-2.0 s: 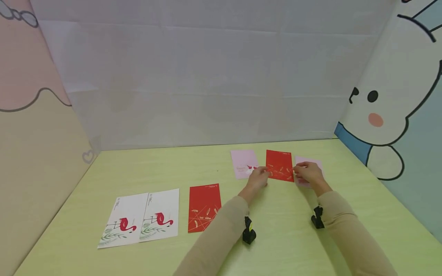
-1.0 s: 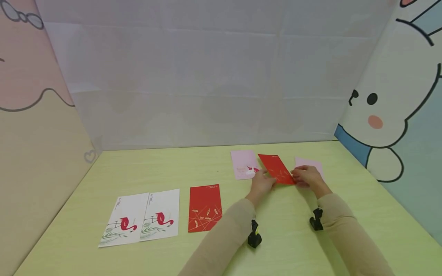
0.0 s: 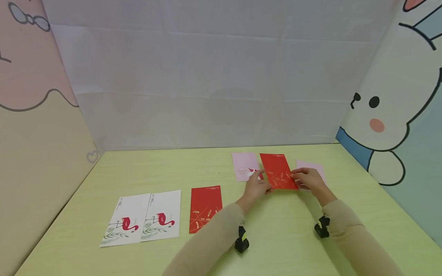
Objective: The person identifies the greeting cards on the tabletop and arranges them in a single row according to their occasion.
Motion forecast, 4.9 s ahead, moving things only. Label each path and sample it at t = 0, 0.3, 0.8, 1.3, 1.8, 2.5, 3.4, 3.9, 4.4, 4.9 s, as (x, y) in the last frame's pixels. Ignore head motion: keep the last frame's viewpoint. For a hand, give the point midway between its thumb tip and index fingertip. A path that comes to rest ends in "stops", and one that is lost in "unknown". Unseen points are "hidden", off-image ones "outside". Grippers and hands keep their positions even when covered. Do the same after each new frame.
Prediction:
red card with gold wheat pattern: (278, 171) (275, 172) (267, 176) (258, 179) (252, 184) (245, 194) (239, 202) (240, 203) stops
left hand: (268, 177) (264, 178) (254, 180) (244, 181) (237, 186) (229, 194) (225, 202) stops
right hand: (291, 174) (288, 176) (281, 178) (274, 180) (267, 185) (260, 193) (254, 201) stops

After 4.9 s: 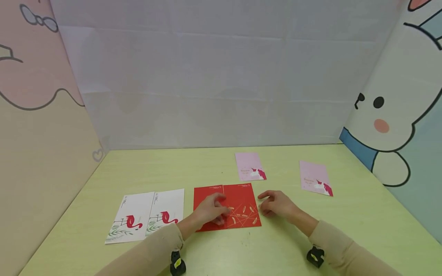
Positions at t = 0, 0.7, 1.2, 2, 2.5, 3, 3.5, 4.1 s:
pink unicorn card: (250, 166) (250, 166) (250, 166) (250, 166) (250, 164) (251, 165) (252, 162) (263, 167)
left hand: (229, 203) (250, 187) (238, 170) (238, 166) (239, 165) (237, 166) (238, 167) (250, 171)
right hand: (258, 203) (296, 174) (294, 170) (273, 165) (269, 166) (265, 168) (266, 166) (278, 171)

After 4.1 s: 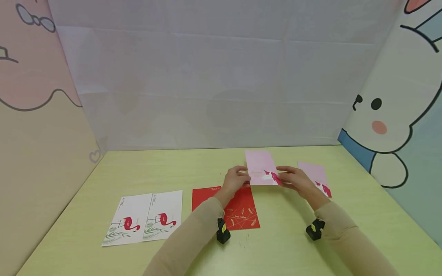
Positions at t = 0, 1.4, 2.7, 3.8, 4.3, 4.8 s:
pink unicorn card: (262, 168) (285, 192) (281, 204) stops
left hand: (248, 173) (270, 193) (267, 206) (281, 192) (289, 185) (297, 183)
right hand: (277, 172) (300, 194) (294, 206) (317, 183) (336, 179) (339, 180)

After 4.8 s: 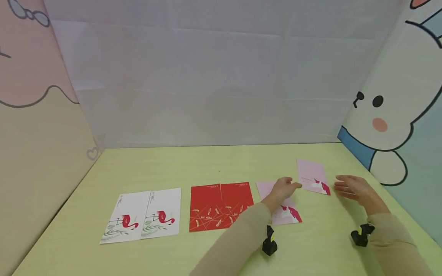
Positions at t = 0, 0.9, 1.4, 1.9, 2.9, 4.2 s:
pink unicorn card: (313, 176) (313, 176) (313, 177) (316, 181) (314, 180) (309, 197)
left hand: (296, 182) (305, 180) (304, 181) (303, 183) (300, 187) (298, 202)

